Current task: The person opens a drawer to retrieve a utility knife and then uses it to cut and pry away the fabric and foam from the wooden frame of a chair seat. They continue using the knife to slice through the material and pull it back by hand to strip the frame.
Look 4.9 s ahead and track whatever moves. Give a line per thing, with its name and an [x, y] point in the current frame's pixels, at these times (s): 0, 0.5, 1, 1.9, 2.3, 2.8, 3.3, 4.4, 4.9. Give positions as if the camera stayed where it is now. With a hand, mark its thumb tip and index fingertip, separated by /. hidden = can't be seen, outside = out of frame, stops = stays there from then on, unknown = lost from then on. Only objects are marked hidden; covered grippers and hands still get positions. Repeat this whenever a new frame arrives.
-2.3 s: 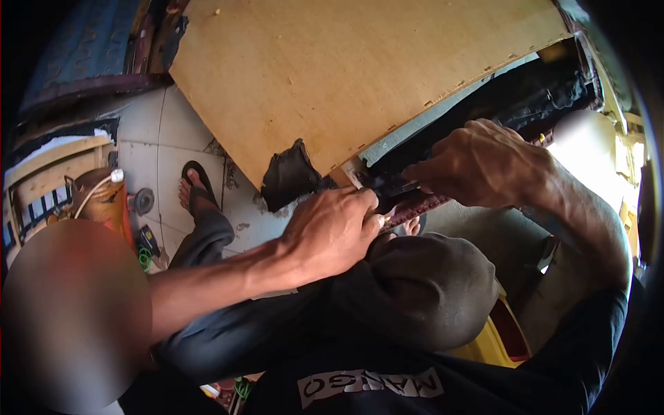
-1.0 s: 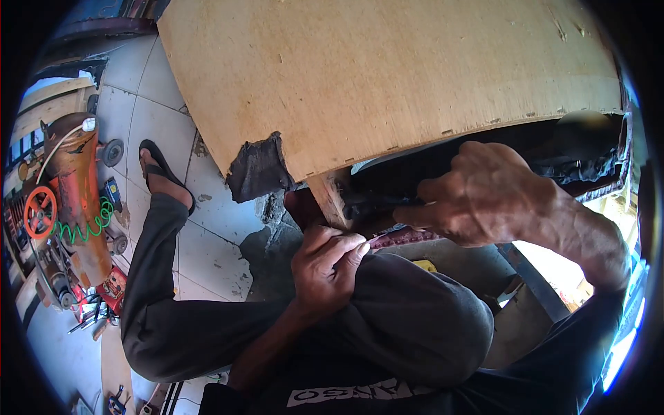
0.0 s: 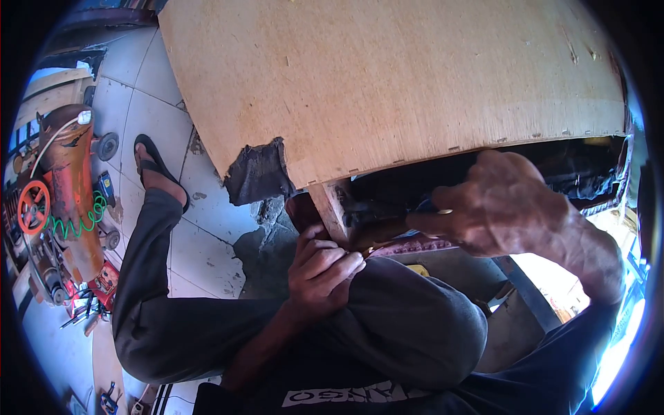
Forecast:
wooden chair frame with maroon upholstery: [399, 109] [401, 105] [407, 47] [234, 97] [231, 53] [241, 76] [215, 89] [238, 92] [237, 96]
yellow utility knife: [420, 228] [496, 210] [495, 215] [493, 222] [484, 233] [202, 226] [174, 224] [202, 230] [241, 242]
left hand: [361, 261]/[361, 254] [372, 286]/[365, 278] [310, 220]/[336, 221] [136, 180]/[134, 173] [177, 235]/[172, 217] [178, 228]/[169, 224] [180, 226]/[171, 220] [177, 226]/[169, 223] [177, 236]/[170, 232]
right hand: [446, 225]/[432, 222] [502, 216]/[502, 175] [617, 162]/[611, 150] [468, 233]/[463, 236] [455, 245]/[481, 235] [207, 237]/[239, 222] [173, 237]/[194, 214] [204, 229]/[202, 212] [260, 242]/[241, 221]

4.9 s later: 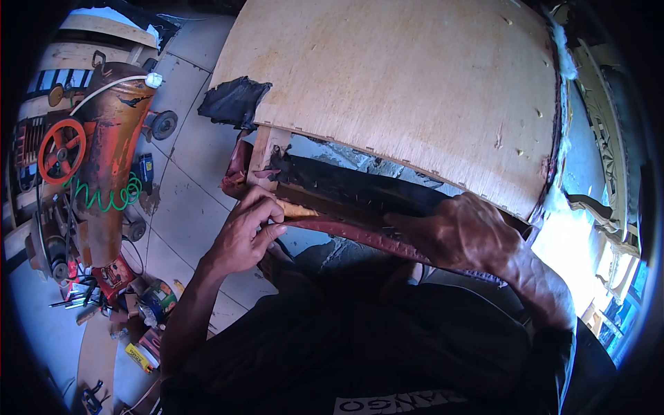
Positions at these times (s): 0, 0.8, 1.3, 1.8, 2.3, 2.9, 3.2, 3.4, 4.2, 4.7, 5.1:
wooden chair frame with maroon upholstery: [394, 104] [415, 121] [421, 119] [410, 113] [406, 111] [407, 108] [408, 111] [406, 113] [398, 108] [406, 113] [404, 111]
yellow utility knife: [392, 229] [440, 247] [442, 230] [393, 211] [396, 210] [393, 212] [391, 224] [375, 234] [383, 236] [427, 200] [377, 236]
left hand: [282, 225]/[274, 219] [329, 240]/[327, 235] [354, 237]/[348, 232] [355, 243]/[350, 236] [368, 244]/[351, 235] [360, 247]/[346, 247] [361, 247]/[345, 247] [358, 249]/[344, 249] [355, 250]/[340, 247] [361, 246]/[357, 239] [360, 252]/[353, 247]
right hand: [414, 228]/[398, 209] [469, 245]/[451, 234] [457, 241]/[447, 216] [407, 234]/[413, 202] [406, 229]/[412, 203] [412, 225]/[410, 201] [410, 233]/[404, 207] [396, 247]/[385, 215] [419, 236]/[392, 213] [439, 213]/[432, 188] [398, 245]/[387, 219]

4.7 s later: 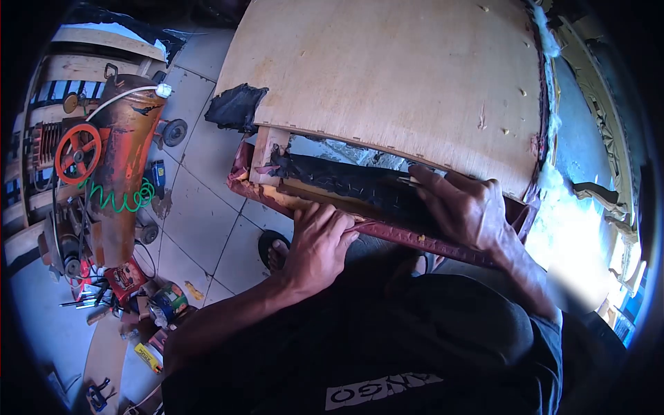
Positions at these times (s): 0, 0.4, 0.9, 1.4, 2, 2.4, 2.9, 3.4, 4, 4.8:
wooden chair frame with maroon upholstery: [389, 104] [387, 102] [386, 99] [399, 101] [404, 106] [403, 104] [402, 102] [402, 108] [406, 108] [413, 112]
yellow utility knife: [413, 182] [368, 219] [372, 223] [392, 217] [404, 223] [434, 232] [393, 218] [412, 223] [436, 218] [455, 237]
left hand: [355, 232]/[350, 224] [354, 238]/[347, 233] [354, 237]/[347, 234] [366, 224]/[360, 220] [361, 227]/[360, 225] [361, 232]/[360, 228] [370, 229]/[366, 224] [368, 235]/[366, 229] [400, 245]/[401, 223] [401, 238]/[399, 234]
right hand: [425, 194]/[416, 169] [389, 227]/[376, 202] [407, 221]/[383, 200] [413, 221]/[405, 204] [428, 228]/[416, 211] [456, 235]/[443, 221] [414, 224]/[403, 204] [438, 224]/[421, 212] [456, 224]/[447, 207] [479, 239]/[463, 227]

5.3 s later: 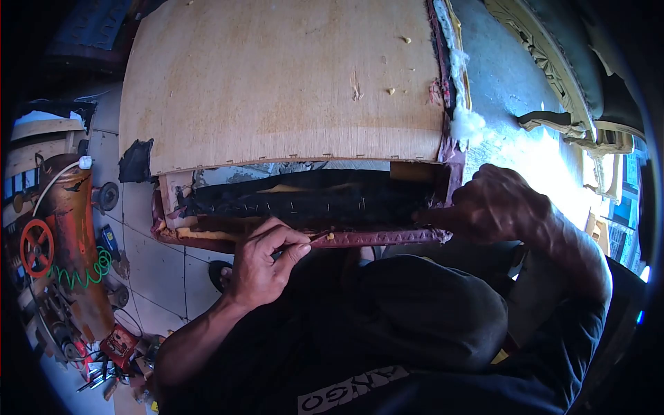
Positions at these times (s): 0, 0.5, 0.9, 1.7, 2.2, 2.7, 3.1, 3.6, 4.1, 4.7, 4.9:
wooden chair frame with maroon upholstery: [290, 109] [290, 103] [291, 106] [291, 106] [326, 115] [283, 117] [335, 95] [263, 136] [249, 136] [236, 137] [235, 137]
yellow utility knife: [423, 225] [422, 174] [387, 192] [405, 166] [625, 167] [396, 274] [385, 286] stops
orange-handled scissors: hidden hidden hidden hidden outside outside [474, 414] [471, 406] [472, 408] [348, 322] [347, 303]
left hand: [306, 244]/[303, 241] [318, 239]/[311, 235] [315, 242]/[313, 239] [323, 228]/[317, 229] [343, 232]/[334, 222] [321, 240]/[300, 226] [308, 225]/[304, 199] [293, 254]/[285, 243] [271, 250]/[262, 243] stops
right hand: [446, 219]/[442, 207] [441, 193]/[426, 166] [414, 200]/[407, 172] [426, 181]/[422, 155] [601, 270]/[603, 233] [395, 296]/[406, 287] outside outside/[497, 410] [481, 414]/[499, 403] [346, 301]/[348, 297] [338, 273]/[343, 278]

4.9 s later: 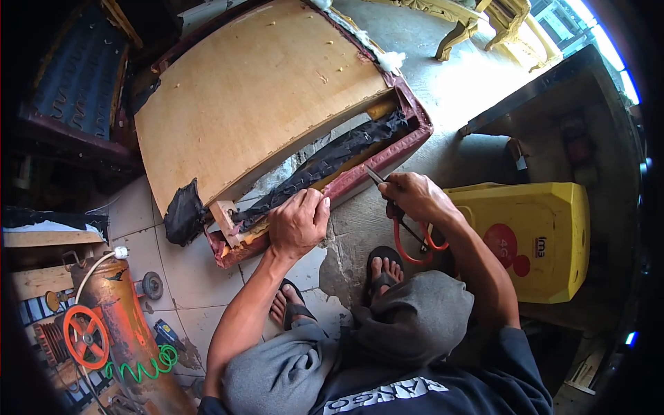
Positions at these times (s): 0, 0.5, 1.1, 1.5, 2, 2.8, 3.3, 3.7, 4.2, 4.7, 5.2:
wooden chair frame with maroon upholstery: [270, 124] [267, 125] [273, 118] [293, 113] [310, 115] [302, 108] [308, 105] [316, 104] [322, 104] [322, 111] [292, 130]
yellow utility knife: [431, 228] [431, 228] [431, 228] [431, 228] [431, 228] [431, 228] [431, 228] [431, 228] [433, 217] [464, 196] [374, 171]
orange-handled scissors: [407, 220] [406, 220] [386, 223] [369, 223] [366, 218] [402, 201] [395, 212] [421, 260] [420, 271] stops
left hand: [326, 196]/[318, 199] [326, 195]/[318, 198] [326, 198]/[318, 200] [327, 199]/[321, 199] [327, 200]/[319, 198] [367, 164]/[346, 169] [372, 162]/[342, 170] [365, 175]/[345, 172] [358, 184]/[340, 186] [355, 202]/[340, 201] [349, 203]/[344, 201]
right hand: [382, 181]/[388, 194] [376, 179]/[390, 193] [368, 177]/[379, 192] [363, 164]/[360, 185] [377, 174]/[370, 189] [374, 180]/[385, 188] [375, 172]/[382, 192] [415, 241]/[418, 245] [428, 222]/[437, 222] [458, 200]/[457, 201] [391, 169]/[379, 159]

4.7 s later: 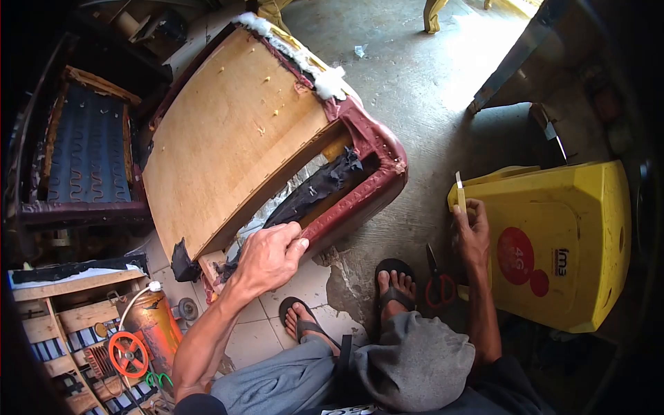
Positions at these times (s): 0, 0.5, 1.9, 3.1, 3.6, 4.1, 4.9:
wooden chair frame with maroon upholstery: [254, 156] [238, 179] [247, 176] [248, 177] [243, 169] [243, 168] [256, 168]
yellow utility knife: [462, 199] [297, 213] [287, 206] [356, 125] [380, 147] [361, 180] [365, 157]
left hand: [306, 239]/[292, 240] [303, 239]/[298, 238] [302, 244]/[296, 249] [338, 229]/[333, 216] [362, 199]/[354, 199] [360, 204]/[356, 200] [358, 207]/[351, 205]
right hand: [455, 206]/[457, 205] [326, 204]/[316, 193] [324, 192]/[303, 203] [382, 119]/[365, 108] [401, 142]/[389, 132] [392, 166]/[372, 164] [400, 140]/[374, 150]

